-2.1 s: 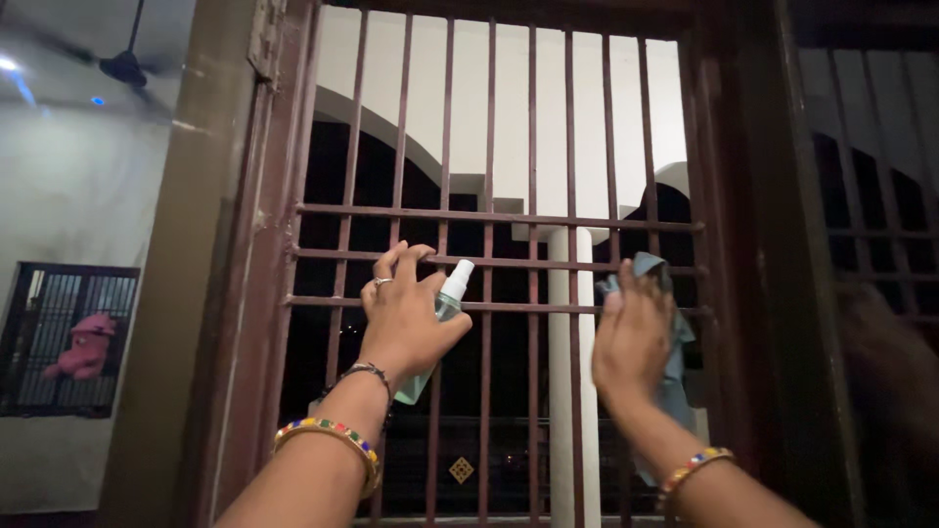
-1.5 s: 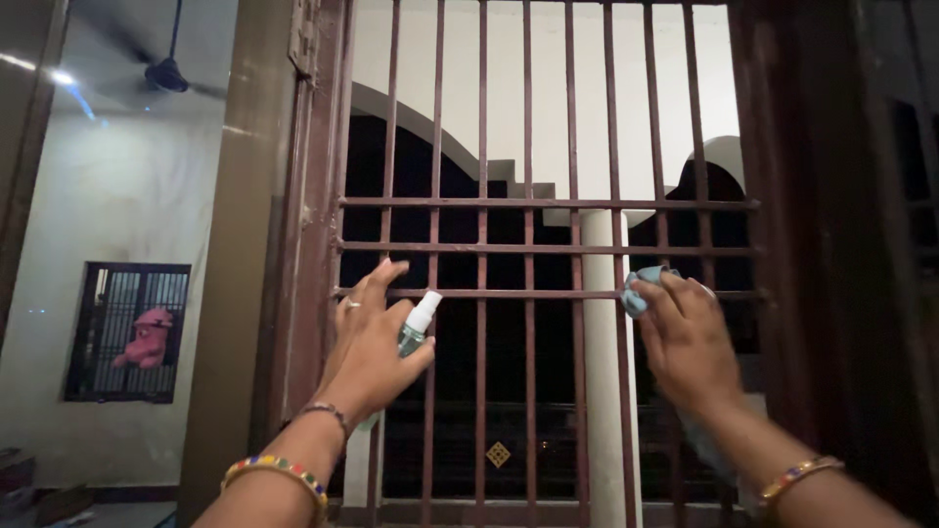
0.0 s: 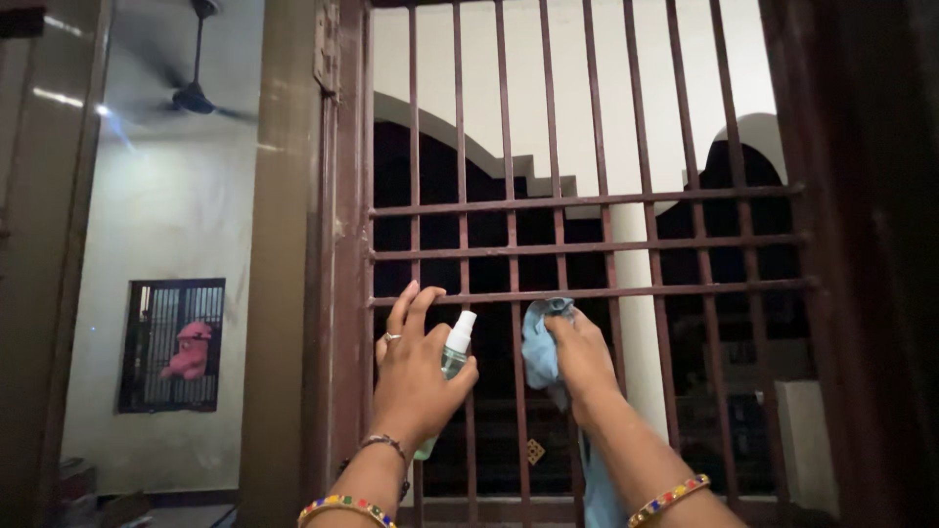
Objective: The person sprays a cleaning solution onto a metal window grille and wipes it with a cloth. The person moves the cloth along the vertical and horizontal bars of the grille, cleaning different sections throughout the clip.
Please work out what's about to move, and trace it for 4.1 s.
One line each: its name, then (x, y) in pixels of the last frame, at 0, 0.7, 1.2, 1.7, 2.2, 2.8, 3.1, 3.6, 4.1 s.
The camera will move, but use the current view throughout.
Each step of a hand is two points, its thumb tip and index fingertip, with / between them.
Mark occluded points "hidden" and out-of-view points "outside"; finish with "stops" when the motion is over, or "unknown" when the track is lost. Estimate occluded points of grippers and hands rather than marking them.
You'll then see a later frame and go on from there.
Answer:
small green spray bottle with white nozzle: (446, 375) (449, 368) (453, 451) outside outside outside stops
light blue cloth: (558, 374) (561, 490) outside outside outside outside outside outside outside
left hand: (470, 364)/(454, 351) (475, 357)/(457, 346) (481, 408)/(459, 396) (476, 513)/(456, 518) (476, 513)/(457, 521) (474, 522)/(453, 526) stops
right hand: (549, 321)/(538, 322) (564, 455)/(546, 448) (554, 499)/(589, 488) outside/(585, 508) outside/(598, 496) outside/(590, 507) outside outside outside

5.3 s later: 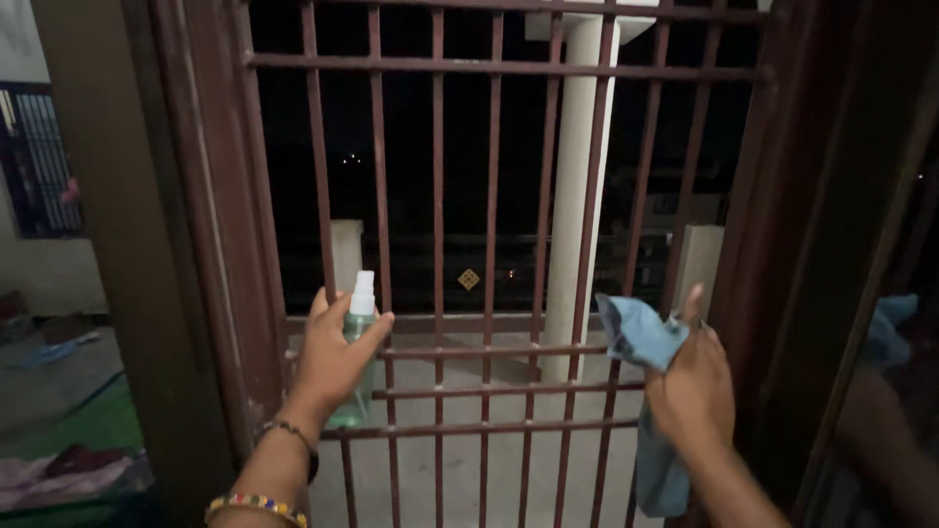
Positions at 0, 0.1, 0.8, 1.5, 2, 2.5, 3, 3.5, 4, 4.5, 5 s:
small green spray bottle with white nozzle: (357, 349) (357, 349) (348, 343) (344, 346) (373, 367) (412, 415) (414, 433) (416, 434) (416, 431) stops
light blue cloth: (651, 374) (651, 372) (640, 390) (549, 418) (621, 398) (555, 422) (587, 470) (590, 488) outside (583, 494) outside
left hand: (390, 317)/(372, 317) (390, 317)/(372, 313) (379, 308)/(361, 304) (377, 313)/(362, 312) (401, 353)/(374, 340) (426, 411)/(413, 387) (430, 428)/(416, 412) stops
right hand: (651, 351)/(702, 283) (644, 341)/(695, 276) (639, 401)/(669, 323) (555, 448)/(539, 394) (621, 405)/(636, 366) (577, 425)/(580, 368) (592, 450)/(609, 419) (590, 466)/(599, 432) (583, 524)/(593, 501) (588, 472)/(603, 440) (571, 523)/(574, 507)

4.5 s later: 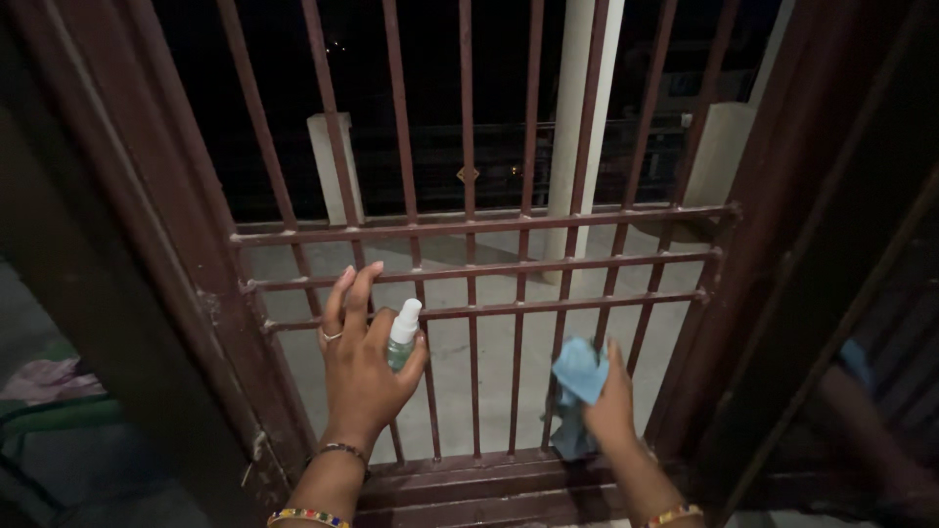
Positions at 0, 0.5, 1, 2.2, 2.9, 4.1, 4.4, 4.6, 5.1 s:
light blue cloth: (578, 390) (569, 439) (576, 386) (573, 393) (581, 391) (567, 434) (611, 415) (616, 373) (607, 403)
right hand: (584, 370)/(600, 339) (566, 413)/(569, 397) (584, 352)/(587, 326) (583, 361)/(581, 346) (590, 336)/(587, 328) (583, 434)/(590, 398) (634, 398)/(653, 383) (637, 343)/(647, 311) (616, 388)/(615, 367)

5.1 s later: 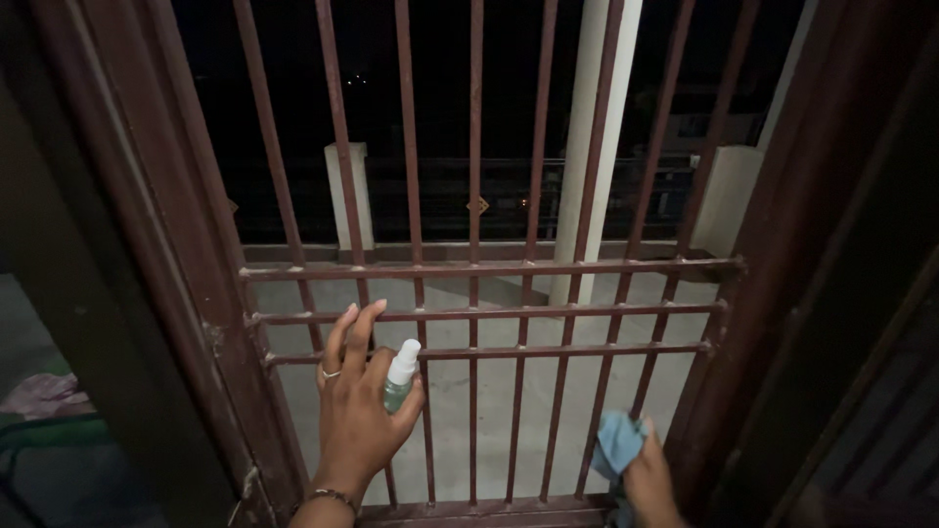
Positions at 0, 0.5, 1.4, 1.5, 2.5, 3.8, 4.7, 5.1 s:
light blue cloth: (616, 452) (613, 471) (613, 456) (604, 479) (610, 462) (623, 429) (621, 401) (623, 405)
right hand: (626, 435)/(625, 414) (624, 438)/(619, 440) (620, 437)/(611, 427) (612, 465)/(607, 443) (622, 440)/(615, 421) (633, 413)/(627, 396) (639, 358)/(637, 346) (635, 377)/(658, 356)

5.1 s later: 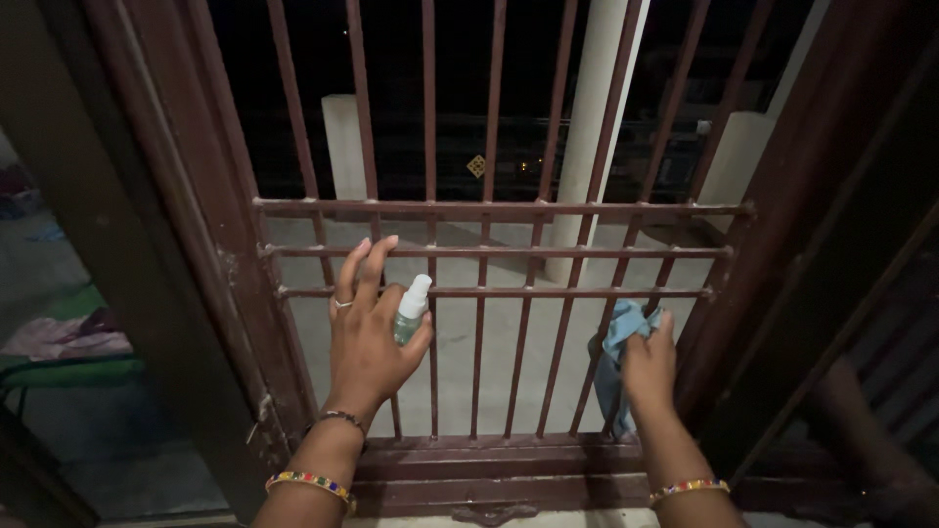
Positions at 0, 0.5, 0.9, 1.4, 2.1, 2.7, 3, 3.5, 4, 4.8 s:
small green spray bottle with white nozzle: (406, 321) (407, 320) (405, 321) (403, 325) (401, 323) (399, 318) (396, 322) (399, 318) (365, 311) (340, 309)
light blue cloth: (622, 355) (599, 421) (580, 381) (542, 351) (532, 404) (505, 376) (504, 362) (503, 422) (494, 364) (498, 434)
left hand: (424, 318)/(409, 313) (423, 318)/(408, 308) (421, 320)/(406, 310) (421, 320)/(406, 312) (419, 321)/(403, 313) (416, 323)/(399, 317) (411, 323)/(398, 312) (415, 320)/(400, 307) (379, 317)/(369, 299) (355, 315)/(340, 299)
right hand: (635, 328)/(659, 308) (610, 426)/(633, 401) (600, 381)/(610, 365) (556, 351)/(578, 309) (548, 408)/(561, 369) (521, 354)/(540, 325) (519, 346)/(535, 317) (512, 414)/(519, 386) (514, 319)/(518, 297) (503, 414)/(514, 382)

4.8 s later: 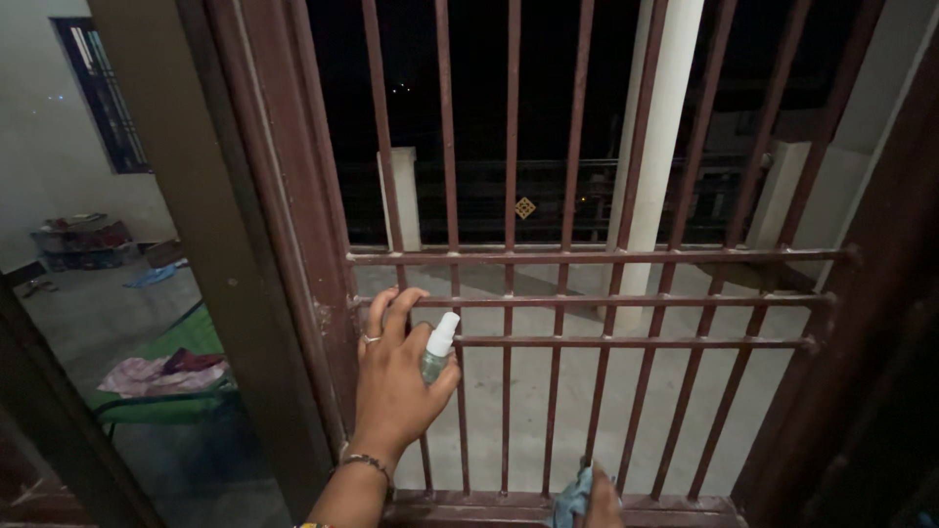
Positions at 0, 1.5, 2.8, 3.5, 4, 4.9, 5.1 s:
light blue cloth: (574, 500) (536, 440) (540, 421) (544, 467) (541, 488) (506, 489) (502, 494)
right hand: (579, 479)/(590, 444) (549, 405)/(553, 391) (563, 372)/(558, 370) (553, 447)/(554, 427) (519, 439)/(521, 424) (502, 466)/(500, 442) (502, 481)/(497, 452)

